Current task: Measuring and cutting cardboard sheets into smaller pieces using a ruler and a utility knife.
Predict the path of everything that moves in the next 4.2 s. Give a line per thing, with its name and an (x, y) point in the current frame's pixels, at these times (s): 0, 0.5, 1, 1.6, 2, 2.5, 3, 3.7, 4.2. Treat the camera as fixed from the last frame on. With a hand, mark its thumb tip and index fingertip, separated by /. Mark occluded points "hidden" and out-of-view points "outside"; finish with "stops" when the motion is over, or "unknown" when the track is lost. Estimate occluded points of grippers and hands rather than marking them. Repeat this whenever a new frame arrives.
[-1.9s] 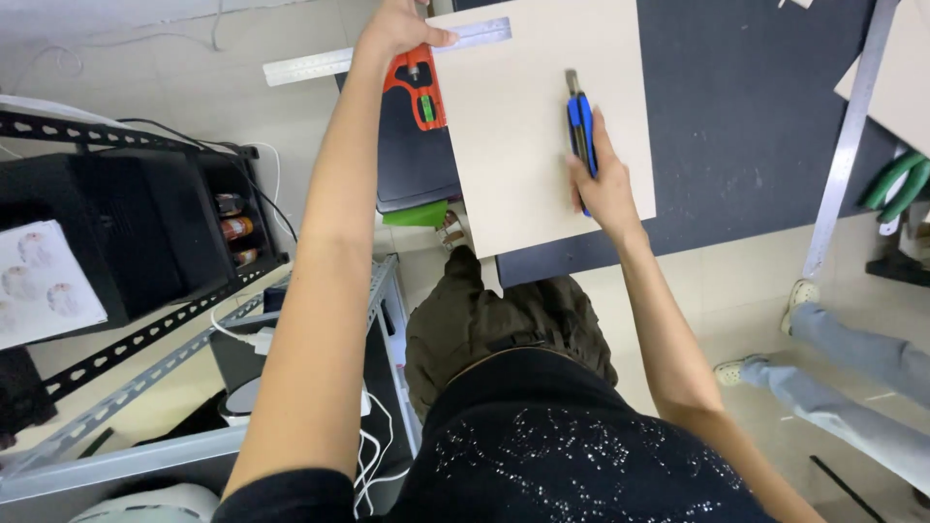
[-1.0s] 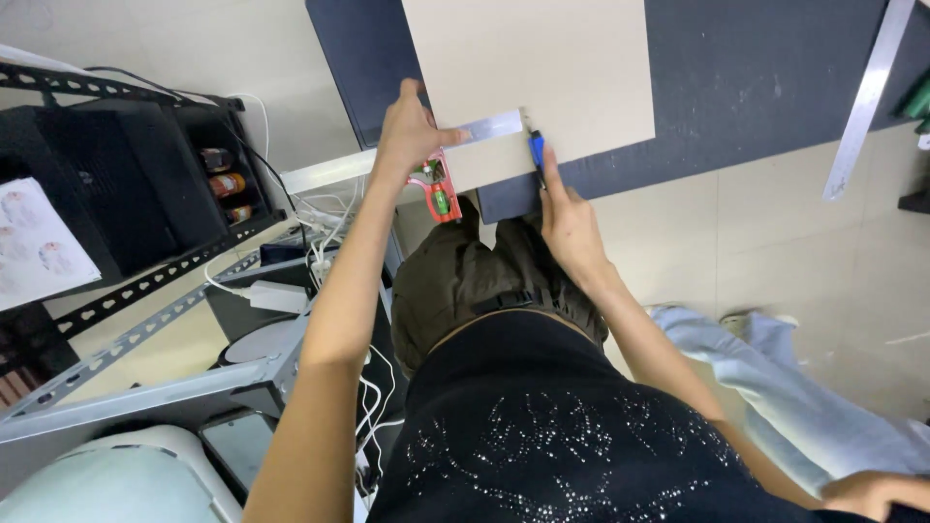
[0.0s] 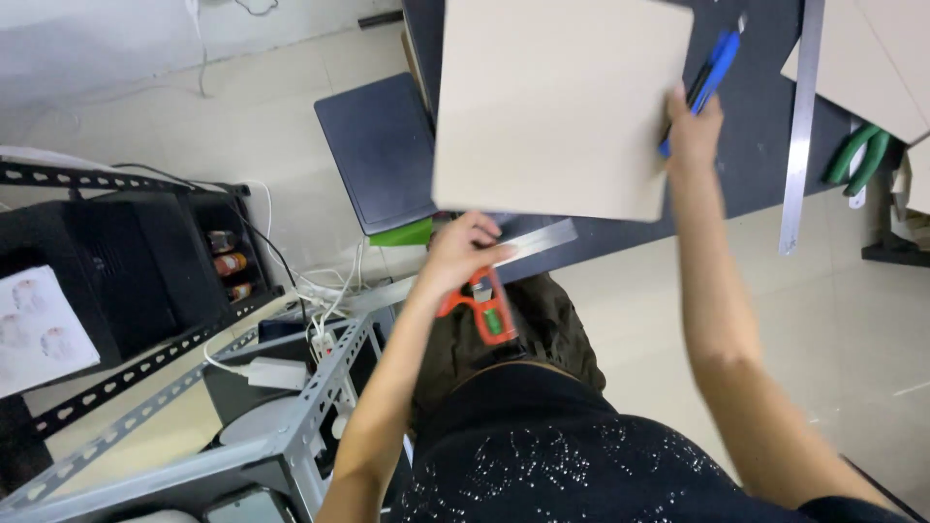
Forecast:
blue utility knife: (708, 80) (472, 39) (637, 84) (533, 99) (497, 124) (550, 157) (539, 174) (582, 232) (831, 202)
orange combination square: (477, 293) (397, 217) (397, 126) (395, 139) (396, 142) (393, 131) (439, 243) (449, 249) (513, 233)
long steel ruler: (804, 102) (804, 102) (804, 102) (804, 102) (804, 102) (804, 102) (804, 102) (804, 102) (844, 71)
beige cardboard sheet: (559, 105) (522, 162) (534, 171) (517, 156) (530, 144) stops
left hand: (513, 254)/(496, 234) (415, 173)/(391, 151) (444, 98)/(420, 60) (430, 104)/(397, 70) (431, 106)/(394, 76) (431, 94)/(407, 59) (472, 209)/(434, 180) (475, 207)/(443, 174) (532, 190)/(492, 163)
right hand: (670, 91)/(683, 90) (496, 65)/(496, 39) (606, 108)/(614, 110) (536, 130)/(555, 87) (521, 169)/(495, 113) (547, 178)/(564, 134) (544, 203)/(554, 163) (588, 257)/(597, 222) (783, 190)/(825, 196)

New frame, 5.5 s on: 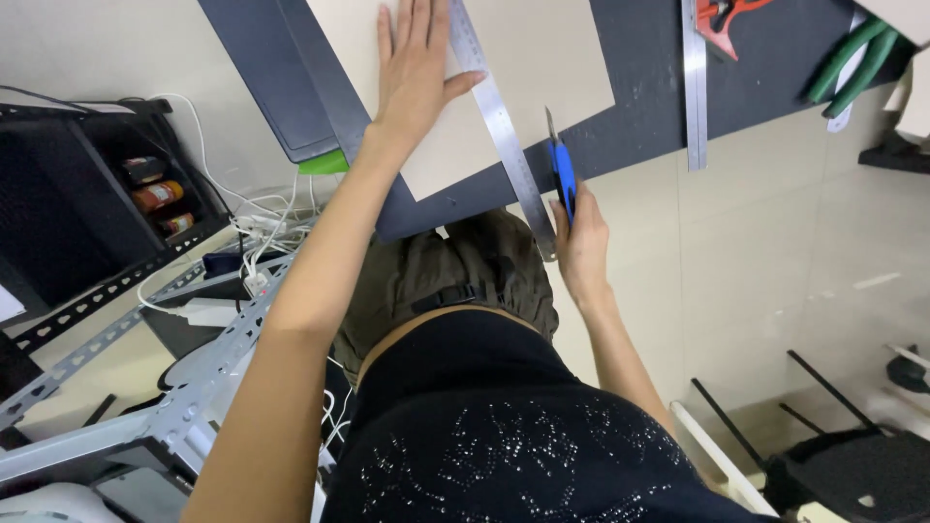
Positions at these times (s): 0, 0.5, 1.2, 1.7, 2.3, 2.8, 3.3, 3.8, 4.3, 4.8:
blue utility knife: (562, 171) (552, 160) (546, 159) (546, 154) (545, 160) (546, 161) (546, 164) (542, 152) outside outside
long steel ruler: (491, 105) (485, 108) (487, 107) (501, 86) (497, 63) (497, 68) (480, 39) (477, 31) (469, 40) (469, 40)
left hand: (483, 73)/outside (482, 110)/outside (484, 110)/outside (501, 100)/outside (503, 101)/outside (503, 101)/outside (501, 105)/outside (499, 106)/outside (490, 101)/outside (465, 57)/outside
right hand: (554, 205)/(570, 182) (560, 202)/(565, 162) (555, 201)/(559, 159) (563, 200)/(558, 153) (571, 220)/(552, 160) (575, 223)/(553, 159) (574, 221)/(551, 159) (571, 205)/(551, 150) outside outside

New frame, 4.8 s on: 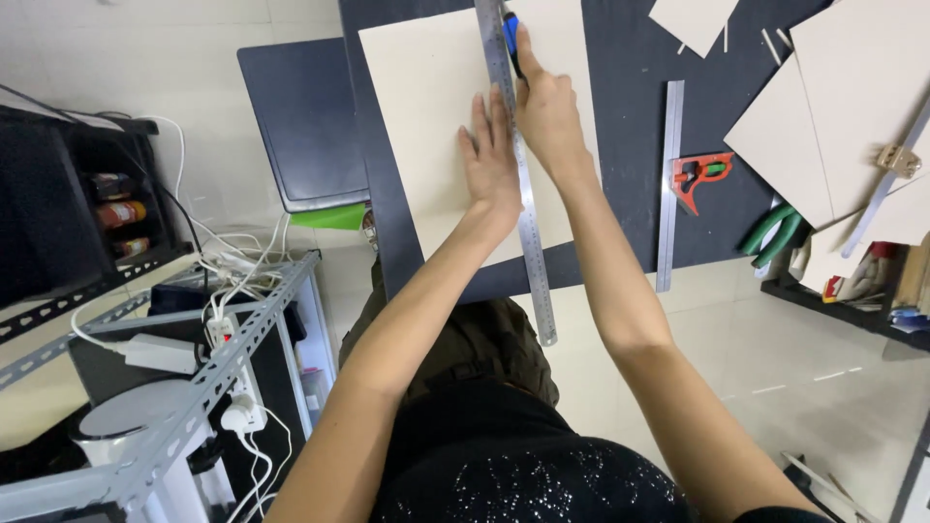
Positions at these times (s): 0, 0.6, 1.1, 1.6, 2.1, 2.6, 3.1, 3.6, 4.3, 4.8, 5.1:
blue utility knife: (513, 41) (562, 287) (545, 38) (519, 77) (576, 259) (513, 33) (544, 224) (599, 191) (658, 141) (514, 226) (506, 259)
long steel ruler: (516, 153) (516, 153) (516, 153) (516, 153) (516, 153) (516, 153) (516, 153) (497, 171) (442, 173) (451, 186) (457, 199)
beige cardboard strip: hidden hidden hidden hidden hidden hidden hidden hidden (593, 121) (612, 156) (612, 156)
left hand: (503, 167)/(509, 100) (516, 203)/(507, 101) (511, 208)/(504, 104) (490, 164)/(504, 106) (512, 206)/(505, 105) (508, 206)/(503, 104) (512, 197)/(507, 102) (503, 219)/(479, 113) (466, 231)/(429, 131) (455, 209)/(421, 98) (457, 206)/(422, 102)
right hand: (528, 79)/(524, 21) (583, 317)/(568, 271) (564, 77)/(549, 28) (537, 112)/(522, 64) (590, 263)/(568, 235) (529, 73)/(527, 21) (566, 257)/(558, 216) (595, 225)/(601, 220) (610, 162)/(641, 161) (520, 261)/(524, 222) (514, 295)/(519, 258)

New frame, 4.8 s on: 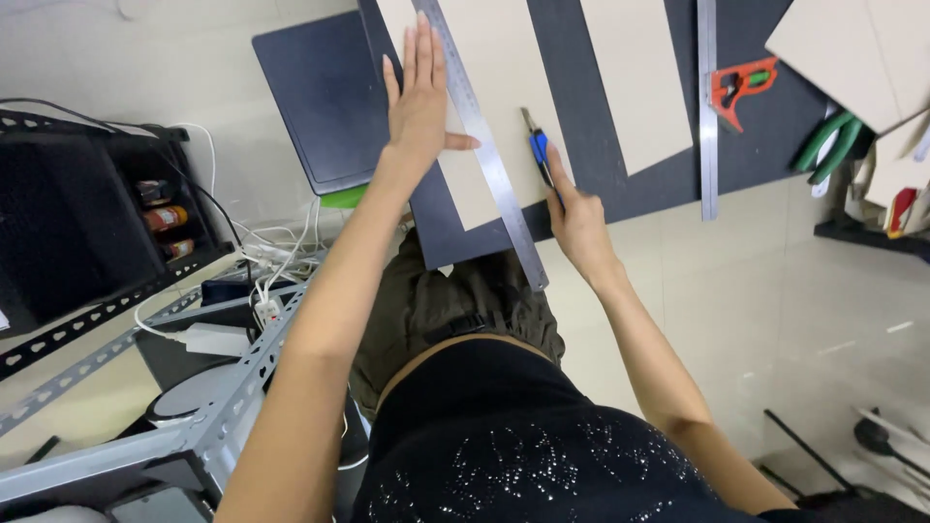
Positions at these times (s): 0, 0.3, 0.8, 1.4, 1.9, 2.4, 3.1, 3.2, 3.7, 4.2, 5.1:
blue utility knife: (542, 154) (537, 189) (538, 186) (542, 185) (540, 185) (540, 182) (544, 137) (518, 23) (533, 85) (547, 146) (550, 240)
long steel ruler: (472, 123) (479, 136) (497, 128) (497, 109) (495, 110) (494, 107) (493, 119) stops
left hand: (479, 152)/(432, 34) (481, 148)/(433, 38) (500, 143)/(459, 33) (504, 145)/(465, 26) (504, 145)/(467, 24) (503, 146)/(466, 24) (499, 147)/(463, 25) (497, 147)/(462, 26) stops
right hand: (552, 192)/(552, 147) (549, 227)/(551, 185) (553, 226)/(547, 182) (564, 236)/(548, 184) (565, 237)/(547, 183) (564, 237)/(547, 183) (563, 165)/(549, 121) (536, 79)/(530, 22) (508, 52)/(479, 13) (563, 166)/(550, 119) (571, 257)/(552, 216)

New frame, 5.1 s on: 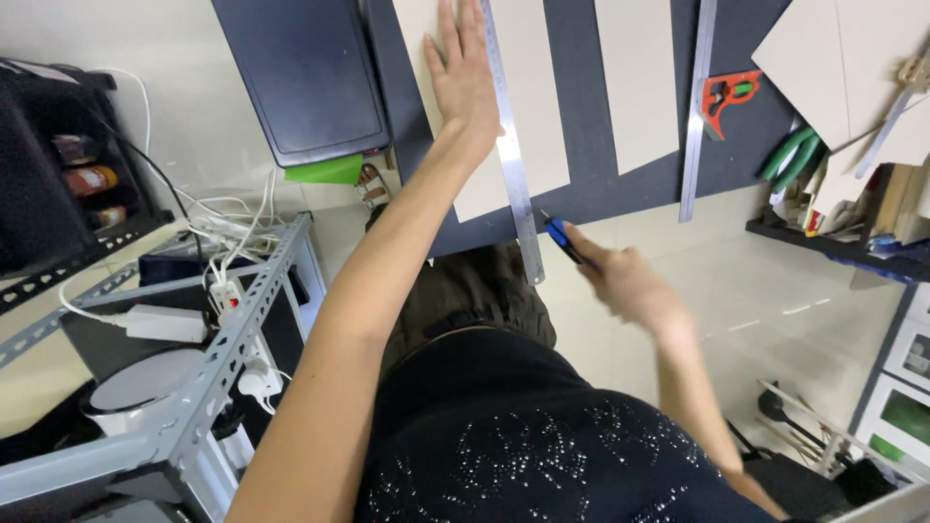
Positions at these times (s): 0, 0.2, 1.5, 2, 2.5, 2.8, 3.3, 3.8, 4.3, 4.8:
blue utility knife: (561, 238) outside (562, 105) outside (546, 197) (610, 169) (638, 104) (835, 136) (718, 153) (771, 157)
orange combination square: (722, 96) (722, 96) (722, 96) (722, 96) (722, 96) (722, 96) (722, 96) (722, 96) (720, 92) (781, 97)
long steel ruler: (504, 116) (504, 116) (504, 116) (504, 116) (504, 116) (500, 89) (483, 33) stops
beige cardboard sheet: (487, 87) (487, 87) (487, 87) (487, 87) (487, 87) (487, 87) (452, 81) (599, 20) (652, 28) outside
beige cardboard strip: (638, 67) (638, 67) (638, 67) (638, 67) (638, 67) (638, 67) (638, 67) (638, 67) (671, 27) outside
narrow beige cardboard strip: hidden hidden hidden hidden (537, 61) (537, 61) (546, 61) (835, 52) (803, 58) (803, 58)
left hand: (496, 127)/(478, 5) (494, 138)/(477, 10) (498, 139)/(477, 6) (495, 136)/(479, 11) (503, 138)/(482, 3) (505, 136)/(464, 19) (457, 98)/(431, 77) (587, 35)/(561, 11) (681, 37)/(646, 19) outside
right hand: (582, 257)/(563, 214) (544, 21)/outside (587, 149)/(568, 89) (504, 6)/outside (561, 233)/(549, 186) (590, 210)/(603, 202) (594, 154)/(617, 149) (769, 158)/(793, 152) (687, 187)/(709, 179) (738, 179)/(750, 178)

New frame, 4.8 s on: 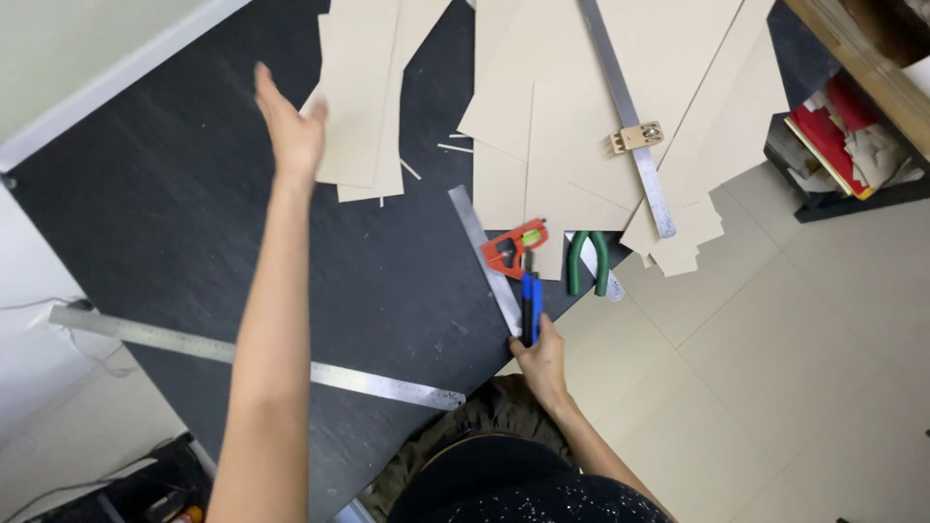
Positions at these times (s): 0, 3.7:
orange combination square: (510, 250) outside
left hand: (317, 103)/(264, 69) outside

